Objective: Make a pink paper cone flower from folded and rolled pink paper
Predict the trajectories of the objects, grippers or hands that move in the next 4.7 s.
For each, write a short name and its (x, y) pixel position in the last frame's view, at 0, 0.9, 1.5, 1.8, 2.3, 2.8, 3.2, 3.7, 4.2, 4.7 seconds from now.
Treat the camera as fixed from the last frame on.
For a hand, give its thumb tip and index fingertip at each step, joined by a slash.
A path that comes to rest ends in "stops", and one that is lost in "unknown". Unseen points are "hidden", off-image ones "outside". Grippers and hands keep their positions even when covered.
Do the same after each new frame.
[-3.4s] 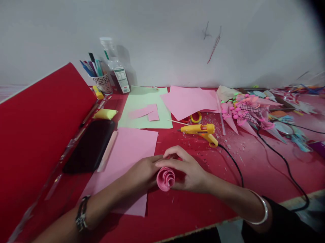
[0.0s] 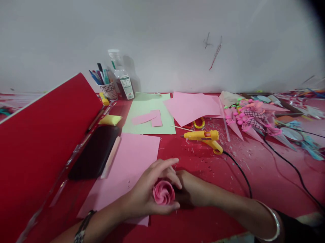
pink rolled paper cone flower: (164, 192) (170, 186) (173, 198) (175, 197) (173, 191) (176, 186) (175, 186) (181, 173) (170, 159) (166, 166)
left hand: (178, 205)/(181, 163) (182, 208)/(182, 175) (173, 191)/(187, 189) (171, 192)/(189, 188) (169, 183)/(188, 178) (171, 189)/(186, 172) (169, 183)/(187, 177) (161, 169)/(168, 173) (161, 163)/(163, 173) (172, 175)/(176, 171)
right hand: (166, 200)/(166, 199) (167, 188)/(166, 185) (173, 178)/(170, 177) (173, 178)/(169, 178) (171, 176)/(167, 176) (169, 177)/(168, 175) (170, 176)/(169, 178) (171, 180)/(172, 179) (166, 182)/(166, 185) (166, 191)/(168, 202)

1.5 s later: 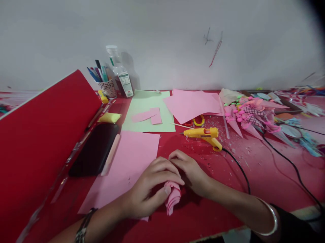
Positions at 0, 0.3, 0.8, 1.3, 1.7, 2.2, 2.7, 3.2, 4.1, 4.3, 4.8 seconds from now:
pink rolled paper cone flower: (173, 194) (174, 193) (172, 187) (175, 182) (175, 183) (180, 170) (169, 156) (165, 163) (158, 159) (159, 162) (161, 159)
left hand: (173, 187)/(186, 185) (171, 188)/(188, 184) (169, 180)/(187, 174) (170, 185)/(185, 169) (168, 180)/(187, 173) (161, 166)/(168, 170) (161, 161)/(162, 170) (171, 172)/(176, 168) (165, 167)/(174, 166) (167, 174)/(175, 173) (168, 181)/(176, 175)
right hand: (173, 175)/(169, 174) (172, 175)/(169, 174) (170, 172)/(167, 173) (168, 173)/(167, 172) (170, 173)/(169, 174) (170, 177)/(171, 176) (165, 178)/(165, 181) (165, 187)/(168, 198) (170, 178)/(163, 192) (175, 186)/(170, 206) (170, 191)/(173, 199)

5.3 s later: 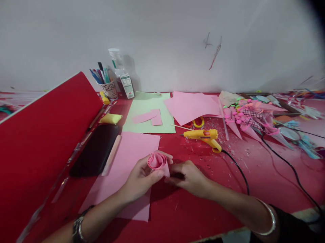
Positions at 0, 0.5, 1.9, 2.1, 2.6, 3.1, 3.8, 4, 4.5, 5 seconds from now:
pink rolled paper cone flower: (159, 163) (159, 166) (169, 178) (161, 170) (159, 153) (157, 152) (158, 151) (158, 151) (159, 151) (164, 152)
yellow hot glue gun: (205, 136) (205, 136) (205, 136) (205, 136) (205, 136) (205, 136) (205, 136) (205, 136) (205, 138) (232, 142)
left hand: (165, 170)/(170, 163) (166, 173)/(169, 162) (174, 185)/(173, 171) (171, 176)/(166, 165) (170, 168)/(172, 163) (170, 164)/(169, 165) (169, 165)/(171, 161) (168, 164)/(172, 163) (168, 163)/(171, 166) (168, 166)/(169, 169)
right hand: (165, 181)/(168, 183) (164, 180)/(168, 180) (168, 175)/(168, 177) (169, 172)/(166, 176) (166, 178)/(168, 190) (166, 175)/(163, 186) (165, 177)/(164, 185) (168, 181)/(167, 189) (215, 151)/(215, 141) (236, 153)/(236, 152)

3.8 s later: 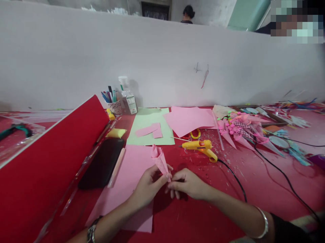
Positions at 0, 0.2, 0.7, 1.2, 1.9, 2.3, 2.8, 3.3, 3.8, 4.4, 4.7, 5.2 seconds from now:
pink rolled paper cone flower: (161, 161) (161, 161) (162, 161) (166, 162) (174, 170) (168, 163) (163, 166) stops
yellow hot glue gun: (201, 146) (201, 146) (202, 148) (225, 151) (233, 149) stops
left hand: (171, 173)/(172, 170) (170, 173)/(173, 172) (170, 172)/(172, 175) (170, 175)/(171, 179) (170, 183)/(163, 188) (167, 180)/(166, 169) (144, 163)/(148, 161) (107, 137)/(108, 143) (101, 141)/(98, 145) (102, 125)/(96, 127) (123, 126)/(117, 128) (129, 134)/(129, 136)
right hand: (168, 186)/(167, 195) (170, 190)/(170, 198) (212, 160)/(212, 151) (233, 162)/(232, 161) (240, 160)/(238, 159) unknown

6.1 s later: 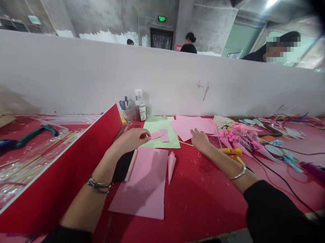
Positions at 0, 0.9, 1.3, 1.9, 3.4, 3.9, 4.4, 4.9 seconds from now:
pink paper sheet: (189, 126) (176, 122) (173, 128) (175, 127) (170, 125) (187, 126) (205, 126) (205, 126)
clear plastic bag of pink clay: hidden hidden hidden hidden (193, 126) (206, 123) (220, 120) (208, 91)
left hand: (151, 138)/(151, 139) (154, 141)/(156, 136) (155, 141)/(156, 140) (155, 141)/(155, 141) (154, 142)/(155, 141) (154, 143)/(155, 142) (156, 144)/(157, 143) (162, 143)/(164, 128)
right hand: (190, 141)/(189, 136) (180, 135)/(174, 127) (182, 138)/(181, 135) (183, 141)/(182, 138) (190, 119)/(191, 119) unknown

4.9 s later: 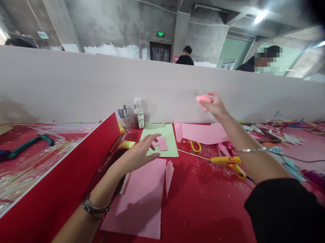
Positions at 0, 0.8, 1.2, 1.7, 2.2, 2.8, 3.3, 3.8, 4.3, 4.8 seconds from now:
clear plastic bag of pink clay: (204, 101) (170, 174) (174, 187) (173, 191) (175, 193) (174, 194) (155, 170) (150, 164) (146, 166) (146, 166)
left hand: (159, 153)/(162, 137) (168, 182)/(169, 179) (175, 193)/(173, 192) (179, 199)/(170, 195) (176, 202)/(171, 201) (166, 197)/(169, 200) (154, 175)/(148, 179) (153, 173)/(153, 160) (179, 183)/(180, 174) (189, 173)/(190, 182)
right hand: (194, 108)/(201, 96) (175, 174)/(175, 172) (177, 192)/(178, 189) (176, 198)/(178, 189) (180, 192)/(174, 188) (176, 200)/(176, 200) (185, 176)/(184, 183) (183, 179)/(191, 194) (184, 176)/(179, 166) (187, 175)/(183, 171)

